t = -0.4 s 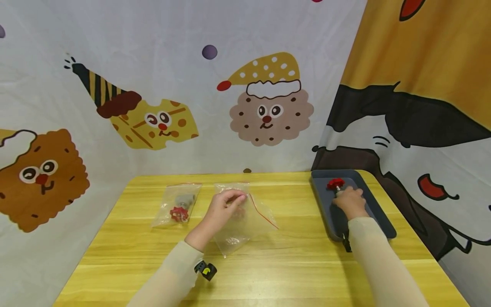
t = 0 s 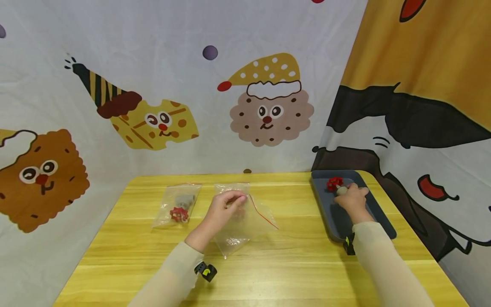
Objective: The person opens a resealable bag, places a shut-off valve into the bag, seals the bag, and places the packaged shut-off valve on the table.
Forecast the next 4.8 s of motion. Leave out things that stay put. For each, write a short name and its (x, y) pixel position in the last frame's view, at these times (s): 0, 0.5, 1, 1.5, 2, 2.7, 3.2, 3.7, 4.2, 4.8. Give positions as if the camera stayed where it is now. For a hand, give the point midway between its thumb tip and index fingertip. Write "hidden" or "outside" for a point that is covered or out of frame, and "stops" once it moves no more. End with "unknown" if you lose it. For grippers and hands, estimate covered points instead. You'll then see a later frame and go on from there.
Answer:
gray shut-off valve with red handwheel: (340, 188) (335, 184) (325, 183) (313, 185) (304, 192) (293, 195) (281, 199) (273, 201) (270, 208) (270, 207)
right hand: (344, 195) (338, 186) (330, 183) (321, 184) (313, 191) (301, 200) (289, 205) (281, 210) (278, 211) (276, 204)

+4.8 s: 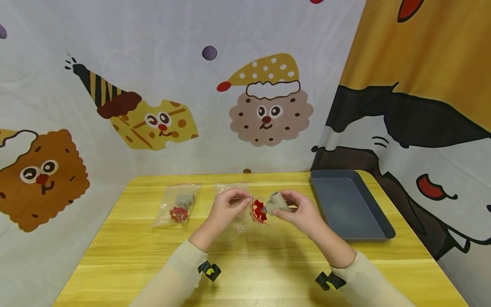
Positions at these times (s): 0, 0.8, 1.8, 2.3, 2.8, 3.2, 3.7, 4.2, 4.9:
gray shut-off valve with red handwheel: (269, 206) (263, 208) (251, 220) (250, 222) (249, 220) (247, 221) (248, 221) (248, 224) (250, 227)
clear resealable bag with red zip strip: (242, 217) (244, 218) (246, 217) (247, 219) (248, 217) (247, 217) (249, 216) (249, 219) (252, 220)
right hand: (275, 203) (270, 205) (261, 217) (260, 218) (263, 215) (271, 218) (281, 210) (279, 204) (258, 201)

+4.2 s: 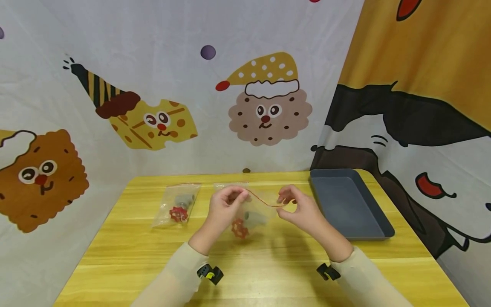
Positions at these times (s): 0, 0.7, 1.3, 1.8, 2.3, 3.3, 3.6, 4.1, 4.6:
right hand: (278, 203) (257, 200) (256, 200) (255, 200) (257, 203) (263, 206) (264, 207) (266, 208) (268, 209)

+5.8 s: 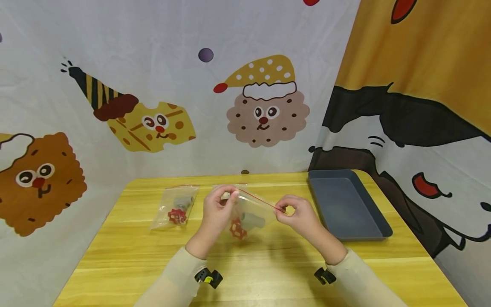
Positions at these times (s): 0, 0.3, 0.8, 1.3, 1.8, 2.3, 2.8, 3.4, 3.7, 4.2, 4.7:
gray shut-off valve with red handwheel: (245, 224) (246, 224) (247, 225) (249, 224) (250, 224) (252, 225) (242, 222) (249, 227) (250, 228) (264, 230) (280, 219)
clear resealable bag with red zip strip: (249, 219) (250, 219) (250, 220) (252, 219) (254, 220) (256, 220) (247, 216) (253, 221) (256, 223) (270, 224) (284, 210)
left hand: (240, 193) (240, 191) (240, 192) (242, 193) (245, 194) (249, 196) (247, 193) (253, 199) (260, 202) (273, 200) (282, 185)
right hand: (276, 213) (280, 214) (284, 215) (287, 217) (290, 216) (294, 218) (300, 215) (340, 202) (370, 203) (387, 218) (390, 219)

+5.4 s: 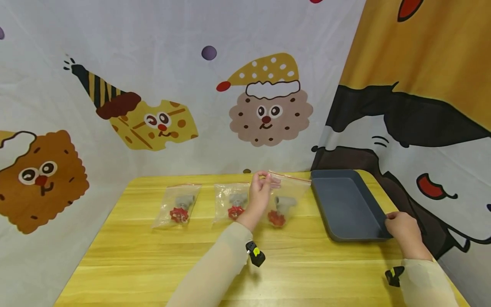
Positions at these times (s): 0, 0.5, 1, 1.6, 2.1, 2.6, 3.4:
clear resealable bag with red zip strip: (283, 201) (282, 204) (280, 201) (271, 199) (274, 202) (275, 200) hidden
left hand: (274, 176) (280, 186) (277, 204) (273, 200) (276, 201) (266, 195) unknown

